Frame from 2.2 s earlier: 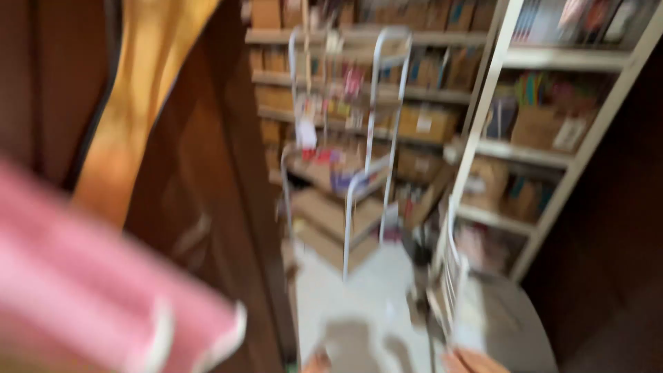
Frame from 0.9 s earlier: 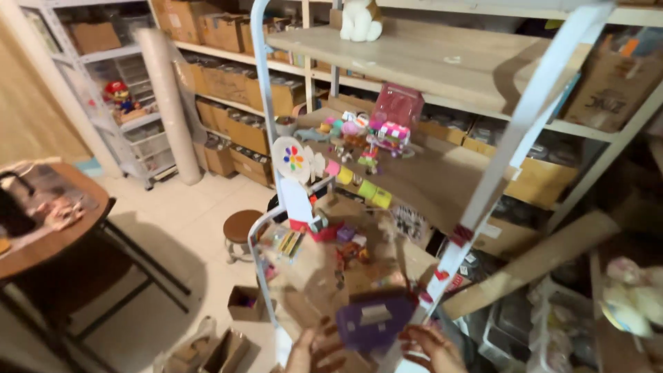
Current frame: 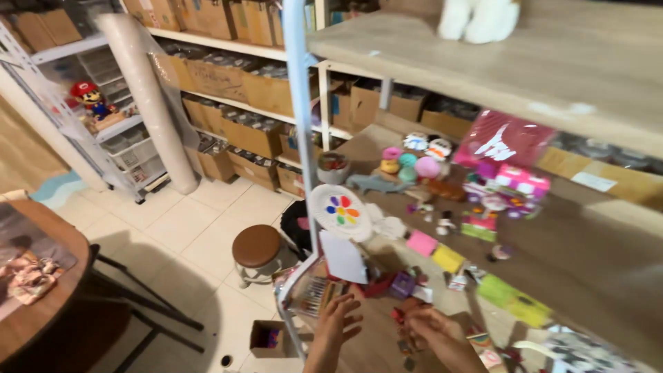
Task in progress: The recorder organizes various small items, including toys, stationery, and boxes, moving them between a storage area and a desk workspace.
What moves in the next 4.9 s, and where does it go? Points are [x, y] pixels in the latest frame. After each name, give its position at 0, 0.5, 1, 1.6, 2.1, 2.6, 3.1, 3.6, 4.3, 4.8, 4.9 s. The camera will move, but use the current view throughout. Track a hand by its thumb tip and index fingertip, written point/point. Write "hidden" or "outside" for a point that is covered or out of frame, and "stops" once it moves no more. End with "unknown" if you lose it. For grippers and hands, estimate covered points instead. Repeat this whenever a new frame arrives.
clear highlighter pen case with yellow label: [319, 297] [319, 297] [319, 297] [323, 304] [358, 328] [328, 347] [329, 352] [361, 358] outside hidden hidden
bunch of colored pens: [311, 296] [311, 296] [311, 296] [312, 299] [354, 317] [322, 331] [327, 332] [364, 339] outside hidden hidden
left hand: [345, 301]/[351, 298] [292, 282]/[296, 277] [312, 314]/[289, 313] [310, 310]/[296, 315] [343, 327]/[347, 334] [303, 328]/[310, 333] [323, 339]/[327, 326] [356, 349]/[370, 325] outside unknown
right hand: [414, 323]/[410, 318] [368, 269]/[383, 254] [361, 337]/[364, 332] [357, 340]/[360, 334] [348, 343]/[351, 332] [379, 342]/[385, 337] [346, 350]/[341, 318] [392, 355]/[384, 341] outside unknown

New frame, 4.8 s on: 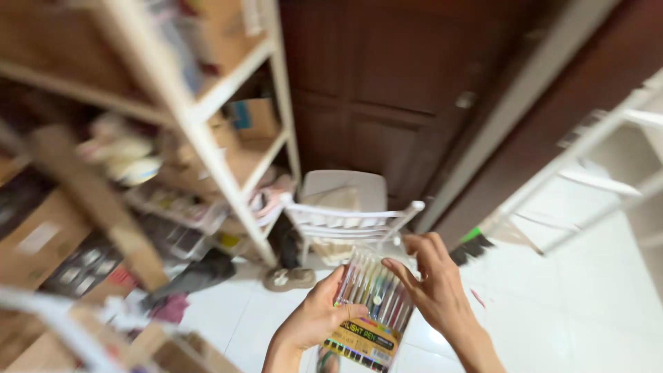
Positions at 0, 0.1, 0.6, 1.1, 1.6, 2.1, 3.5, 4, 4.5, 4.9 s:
clear highlighter pen case with yellow label: [371, 313] [393, 295] [549, 248] outside outside outside outside [624, 29] [578, 54] outside
bunch of colored pens: [375, 295] [398, 279] [563, 240] outside outside outside outside [646, 14] [640, 14] outside
left hand: [366, 313]/[366, 273] [389, 297]/[390, 262] [553, 237]/[564, 223] outside outside outside outside [625, 18]/[613, 19] [572, 43]/[559, 47] outside
right hand: [390, 265]/[406, 251] [415, 252]/[436, 245] [573, 223]/[583, 254] outside outside outside outside outside/[650, 2] [645, 1]/[643, 7] outside

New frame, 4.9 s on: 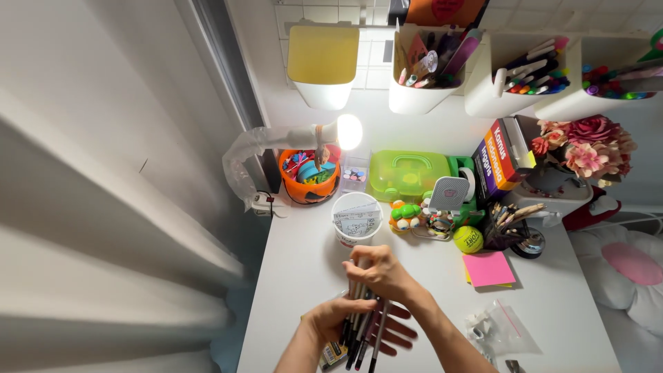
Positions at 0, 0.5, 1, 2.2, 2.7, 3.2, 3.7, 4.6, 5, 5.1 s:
clear highlighter pen case with yellow label: [334, 352] [346, 322] [343, 319] [349, 277] stops
bunch of colored pens: [363, 316] [321, 322] [322, 322] [321, 320] [342, 272] [357, 250] [351, 130] [344, 91] [341, 77] [341, 77]
single black pen: hidden hidden hidden [378, 313] [383, 278] [385, 248] hidden hidden hidden hidden
left hand: [375, 302]/[398, 312] [336, 317]/[336, 317] [333, 313]/[335, 315] [334, 312]/[335, 316] [361, 288]/[361, 284] [382, 262]/[375, 254] [354, 150]/[353, 129] [344, 96]/[342, 64] [322, 184]/[313, 182] [343, 268]/[325, 261]
right hand: [348, 266]/[356, 269] [364, 319]/[363, 307] [357, 333]/[360, 293] [401, 293]/[399, 291] [401, 253]/[397, 253] [397, 220]/[391, 216] [329, 149]/[347, 129] [315, 54]/[324, 35] [408, 169]/[406, 168] [397, 243]/[403, 249]

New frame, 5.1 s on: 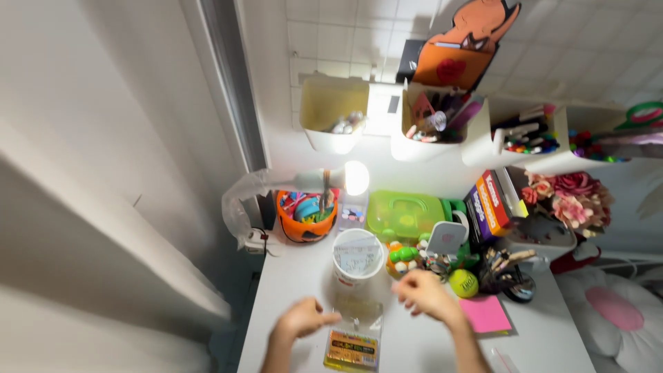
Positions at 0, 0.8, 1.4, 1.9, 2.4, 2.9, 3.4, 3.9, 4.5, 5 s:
clear highlighter pen case with yellow label: [354, 337] outside hidden hidden hidden hidden hidden hidden hidden hidden
left hand: [339, 312]/[319, 303] outside unknown
right hand: [394, 287]/[399, 292] outside unknown

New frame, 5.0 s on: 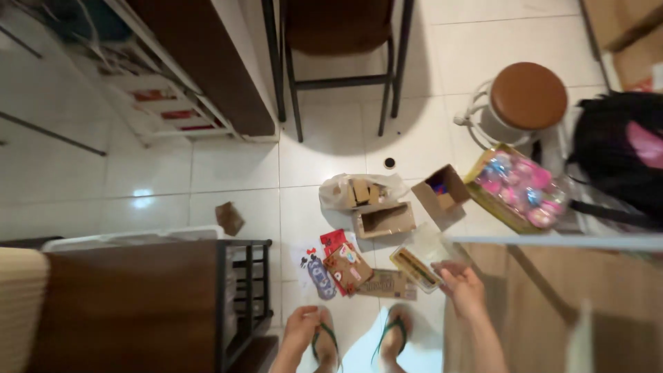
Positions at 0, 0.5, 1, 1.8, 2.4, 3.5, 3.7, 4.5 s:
clear highlighter pen case with yellow label: [425, 259] [378, 186] [359, 197] hidden hidden hidden hidden hidden
plastic bag of cardboard scraps: [359, 192] [352, 193] [349, 198] [357, 202] [349, 202] stops
flat cardboard box decorated with stickers: [348, 268] [348, 268] [348, 268] [348, 268] [346, 259] [359, 255] stops
left hand: [320, 313]/[319, 307] [351, 199]/[338, 191] [342, 208]/[346, 202] [339, 199]/[339, 188] [339, 262]/[329, 257] [352, 261]/[343, 240] [354, 264]/[345, 239] [347, 263]/[344, 245]
right hand: [445, 270]/[445, 261] [394, 194]/[395, 188] [377, 193]/[376, 190] [357, 206]/[353, 202] [347, 274]/[354, 256] [355, 268]/[368, 240] [358, 269]/[367, 239] [373, 256]/[373, 241]

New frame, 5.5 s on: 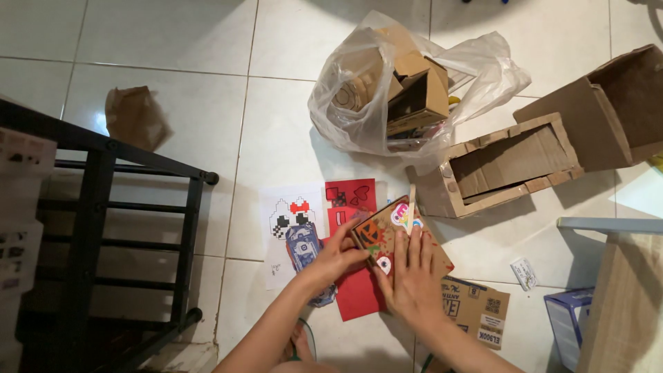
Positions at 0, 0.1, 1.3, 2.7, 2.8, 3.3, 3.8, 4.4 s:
flat cardboard box decorated with stickers: [402, 247] [399, 245] [400, 246] [369, 263] [369, 263] [342, 267] [392, 260] [606, 160]
blue patterned paper cutout: [307, 257] [307, 257] [310, 253] [291, 258] [293, 258] [308, 265] [295, 260] [469, 259]
red paper sheet with drawings: [352, 228] [352, 228] [352, 228] [352, 228] [352, 228] [361, 196] [412, 191] outside
flat printed Ekonomi cardboard piece: [468, 311] [468, 311] [468, 311] [461, 307] [481, 313] [379, 264] [429, 265] [623, 135]
left hand: [366, 254]/[358, 221] [372, 254]/[359, 220] [322, 260]/[303, 250] [305, 255]/[306, 249] [304, 255]/[305, 248] [317, 265]/[318, 260] [308, 262]/[313, 247] [425, 256]/[463, 247]
right hand: [377, 270]/[401, 232] [374, 272]/[398, 235] [418, 245]/[418, 237] [490, 313]/[480, 293] [511, 320]/[504, 305] [376, 266]/[402, 241] [411, 289]/[422, 236] [560, 149]/[640, 177]

